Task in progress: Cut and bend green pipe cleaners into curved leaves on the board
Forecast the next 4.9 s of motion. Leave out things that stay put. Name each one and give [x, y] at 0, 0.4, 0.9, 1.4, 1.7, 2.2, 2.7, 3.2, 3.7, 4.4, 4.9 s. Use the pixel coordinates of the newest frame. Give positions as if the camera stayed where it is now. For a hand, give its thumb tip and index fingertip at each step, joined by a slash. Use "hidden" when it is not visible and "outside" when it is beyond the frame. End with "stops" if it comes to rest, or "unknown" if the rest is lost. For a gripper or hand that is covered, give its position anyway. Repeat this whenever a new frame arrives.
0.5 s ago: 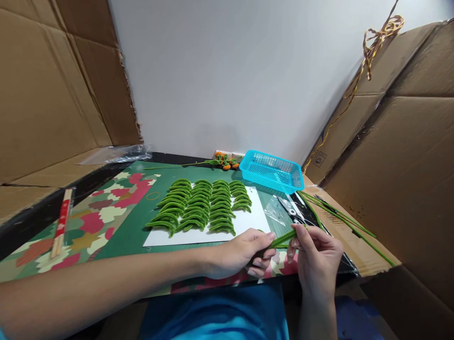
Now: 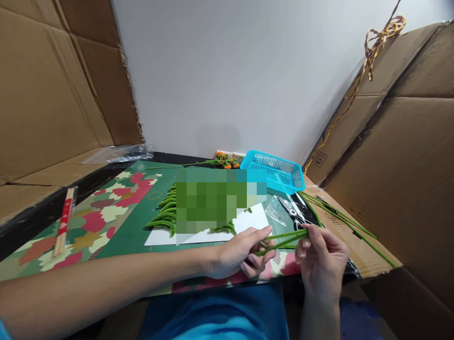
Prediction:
folded green pipe cleaner: [284, 239] [289, 236] [293, 237] [294, 237] [297, 239] [299, 241] [304, 245] [303, 242] [304, 241] [307, 244] [308, 244]
left hand: [279, 226]/[266, 251] [281, 234]/[260, 251] [279, 230]/[261, 253] [277, 234]/[264, 251] [277, 231]/[264, 255] [281, 239]/[261, 256] [280, 236]/[264, 261] [276, 232]/[264, 253] [277, 234]/[264, 252] [282, 243]/[265, 258] [284, 244]/[264, 258]
right hand: [310, 226]/[304, 227] [313, 226]/[307, 227] [325, 229]/[319, 228] [325, 228]/[320, 227] [333, 230]/[327, 229] [336, 233]/[329, 231] [345, 235]/[338, 234] [342, 234]/[335, 233] [341, 234]/[335, 233] [343, 235]/[339, 235] [343, 234]/[338, 234]

